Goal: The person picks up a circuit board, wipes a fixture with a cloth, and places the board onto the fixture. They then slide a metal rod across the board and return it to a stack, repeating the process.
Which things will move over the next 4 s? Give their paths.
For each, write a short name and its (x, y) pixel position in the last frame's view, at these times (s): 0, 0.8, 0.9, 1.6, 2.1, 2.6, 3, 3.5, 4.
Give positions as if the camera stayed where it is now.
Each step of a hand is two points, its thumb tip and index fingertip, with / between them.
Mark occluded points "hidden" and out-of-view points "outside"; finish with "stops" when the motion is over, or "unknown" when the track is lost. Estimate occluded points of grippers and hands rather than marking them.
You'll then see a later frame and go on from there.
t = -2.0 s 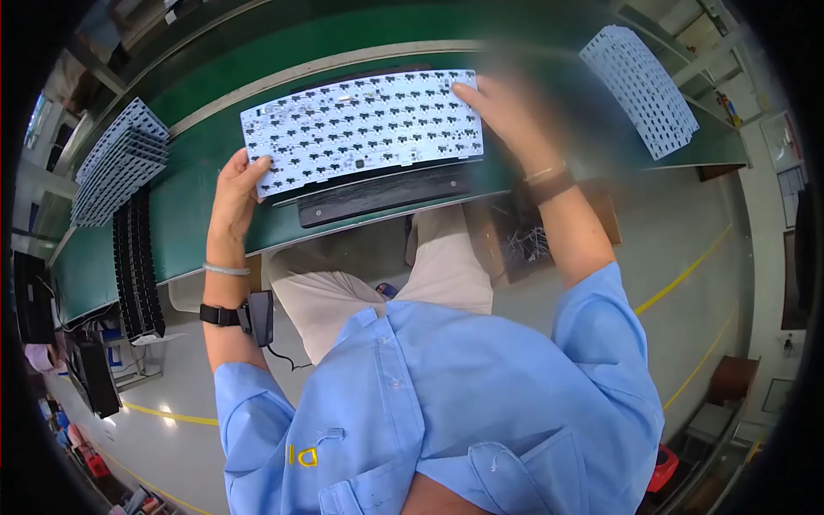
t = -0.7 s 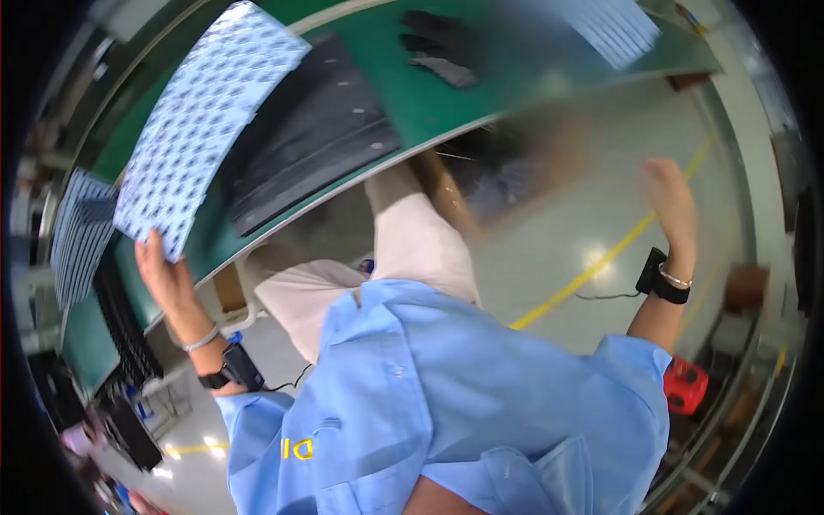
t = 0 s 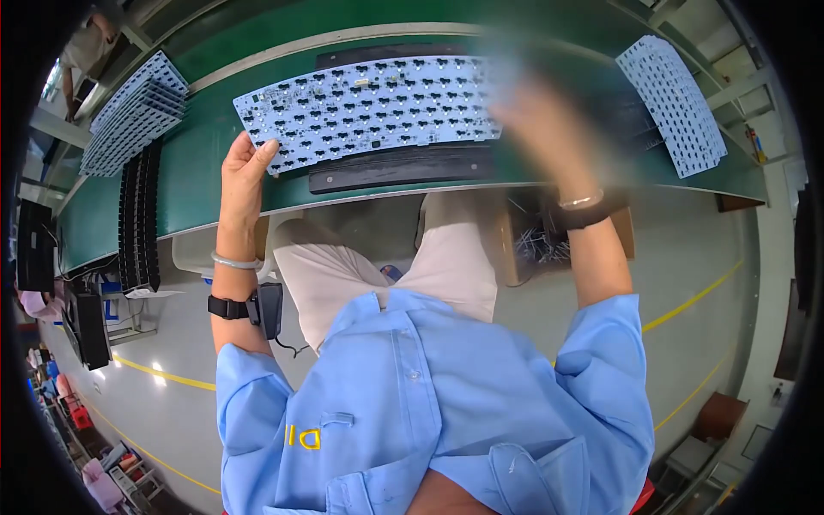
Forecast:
white keyboard circuit board: (369, 108) (374, 109) (374, 110) (382, 104) (288, 58) (253, 81) (252, 90) (282, 70) (291, 77)
black cloth: hidden hidden hidden hidden (556, 95) (430, 64) (352, 162) (559, 160) (596, 139)
left hand: (274, 142)/(273, 123) (280, 137)/(281, 123) (281, 137)/(283, 123) (290, 126)/(289, 126) (216, 150)/(219, 138) (217, 159)/(217, 145) stops
right hand: (494, 108)/(495, 103) (500, 115)/(502, 109) (497, 113)/(500, 108) (481, 104)/(490, 106) (565, 115)/(571, 85) (459, 81)/(448, 47) (366, 156)/(346, 144) (580, 166)/(569, 148) (617, 144)/(609, 126)

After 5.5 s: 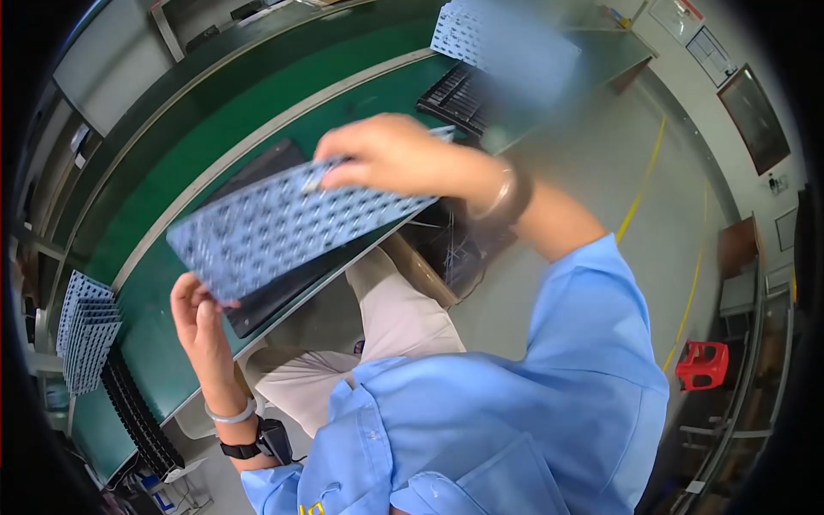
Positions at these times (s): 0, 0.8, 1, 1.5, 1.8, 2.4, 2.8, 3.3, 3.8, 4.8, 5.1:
white keyboard circuit board: (306, 215) (492, 51) (491, 52) (485, 57) (485, 56) hidden hidden hidden (488, 83) stops
black cloth: hidden (463, 172) (463, 172) (463, 172) (463, 172) (455, 159) (498, 178) (465, 135) (389, 154) stops
left hand: (201, 300)/(196, 277) (198, 327)/(190, 317) (201, 328)/(194, 316) (200, 328)/(195, 318) (201, 329)/(196, 319) (204, 320)/(200, 308) (204, 323)/(202, 311) (227, 302)/(230, 288) (222, 310)/(220, 296) (255, 317)/(248, 300) (144, 381)/(133, 368)
right hand: (336, 179)/(332, 156) (503, 48)/(508, 40) (503, 49)/(506, 42) (498, 51)/(502, 41) (495, 52)/(499, 44) (466, 178)/(461, 167) (515, 186)/(509, 178) (547, 32)/(526, 22) (444, 134)/(440, 117) (410, 103)/(398, 97) (364, 192)/(352, 189)

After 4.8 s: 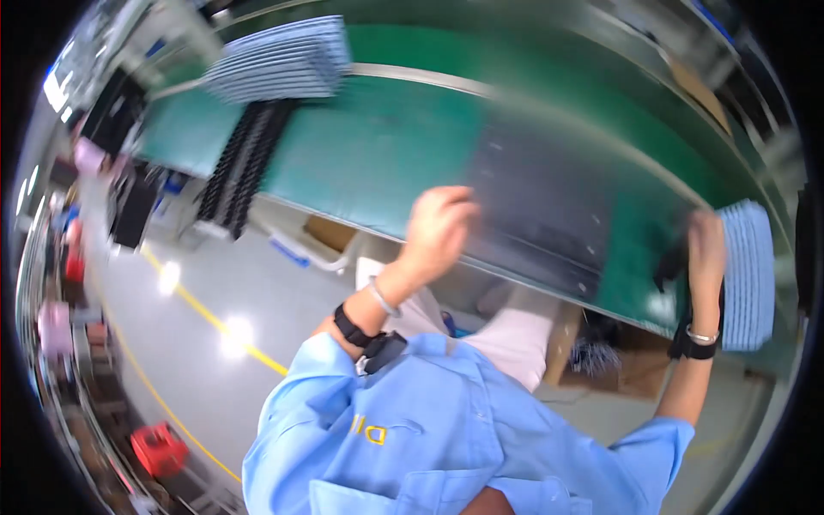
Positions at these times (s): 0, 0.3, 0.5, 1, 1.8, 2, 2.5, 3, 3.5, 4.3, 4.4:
white keyboard circuit board: (270, 82) (270, 82) (270, 82) (266, 87) (239, 114) (395, 209) (500, 279) (537, 258) (566, 213) (540, 223) (539, 221)
left hand: (449, 218)/(462, 203) (293, 145)/(298, 128) (245, 93)/(248, 76) (250, 76)/(258, 68) (234, 127)/(237, 121) (377, 216)/(371, 205) (501, 286)/(488, 254) (296, 186)/(327, 164) (173, 263)/(185, 220) (431, 197)/(427, 165) (439, 200)/(440, 177)
right hand: (693, 231)/(692, 217) (618, 249)/(615, 237) (548, 264)/(543, 251) (540, 264)/(532, 251) (516, 252)/(508, 233) (550, 255)/(563, 218) (528, 315)/(545, 297) (591, 340)/(593, 336) (646, 304)/(648, 290) (643, 255)/(640, 240) (643, 255)/(638, 239)

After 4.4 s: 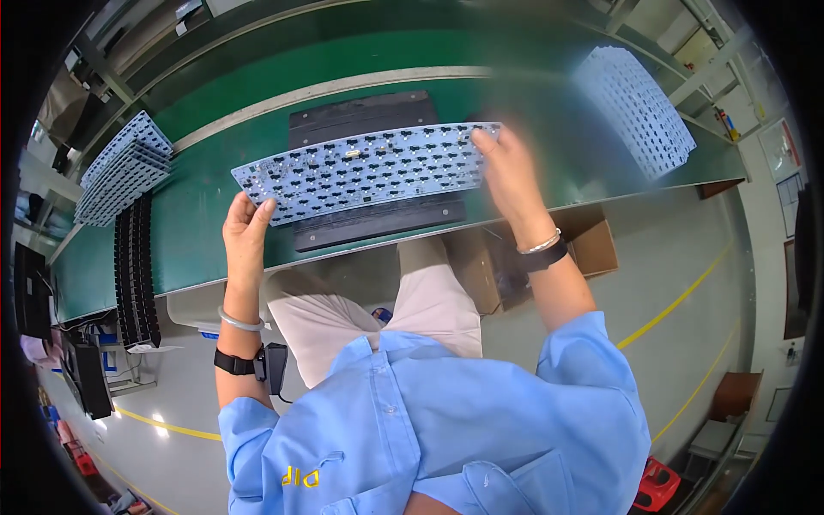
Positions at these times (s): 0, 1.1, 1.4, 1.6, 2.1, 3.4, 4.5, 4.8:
white keyboard circuit board: (367, 169) (373, 159) (338, 121) (339, 127) (348, 129) (366, 150) (360, 157) (354, 159)
thin white strip: hidden (390, 215) (399, 228) (433, 226) (593, 300) hidden hidden hidden
left hand: (271, 202)/(266, 184) (274, 181)/(277, 177) (262, 192)/(266, 180) (262, 193)/(265, 180) (256, 189)/(260, 178) (262, 189)/(259, 177) stops
right hand: (480, 133)/(470, 124) (483, 143)/(476, 136) (502, 216)/(498, 212) (540, 223)/(537, 226) (663, 325)/(659, 328) (478, 130)/(474, 131) (485, 135)/(481, 127) (482, 138)/(476, 130)

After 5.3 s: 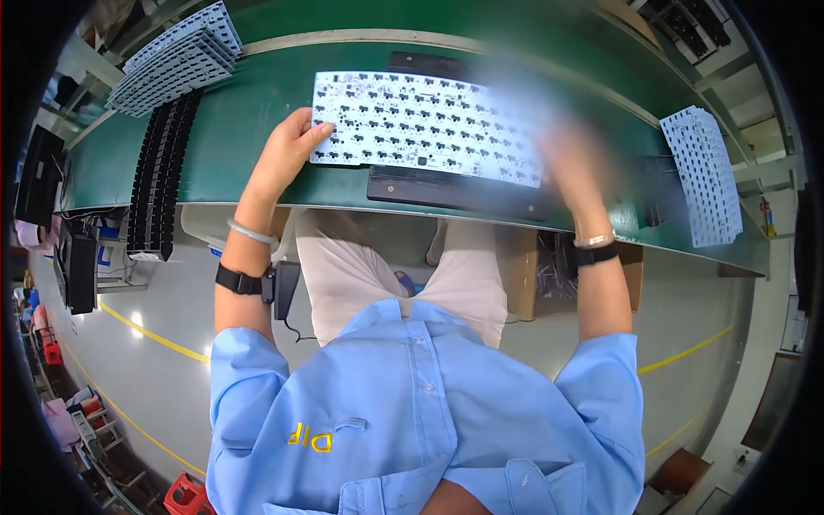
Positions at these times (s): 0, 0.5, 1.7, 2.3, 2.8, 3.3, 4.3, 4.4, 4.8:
white keyboard circuit board: (427, 124) (428, 121) (329, 58) (350, 67) (380, 69) (388, 66) (673, 143) (708, 153) (692, 160)
black cloth: hidden hidden (387, 140) (460, 164) (617, 216) (620, 255) (582, 167) stops
left hand: (329, 126)/(329, 120) (327, 118)/(330, 115) (277, 105)/(283, 95) (283, 106)/(290, 97) (283, 108)/(289, 98) (284, 105)/(288, 93) (292, 112)/(293, 91) (284, 124)/(284, 107) (282, 131)/(284, 118)
right hand: (540, 138)/(539, 140) (529, 131)/(528, 134) (402, 131)/(387, 119) (480, 172)/(471, 172) (625, 226)/(620, 221) (634, 254)/(629, 255) (701, 180)/(706, 173) (726, 188)/(732, 182) (711, 176)/(716, 172)

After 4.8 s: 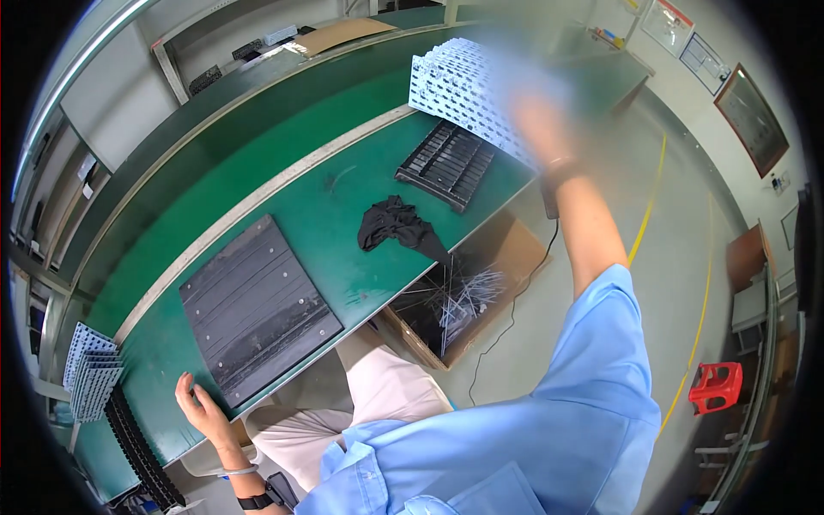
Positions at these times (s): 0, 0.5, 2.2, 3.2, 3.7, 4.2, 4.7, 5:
white keyboard circuit board: (483, 106) (479, 106) (483, 108) (478, 103) (483, 105) (482, 136) stops
right hand: (509, 98)/(512, 87) (510, 99)/(511, 88) (511, 107)/(509, 94) (502, 101)/(497, 89) (504, 101)/(495, 88) (438, 226)/(420, 216) (427, 309)/(414, 303) (401, 319)/(386, 315)

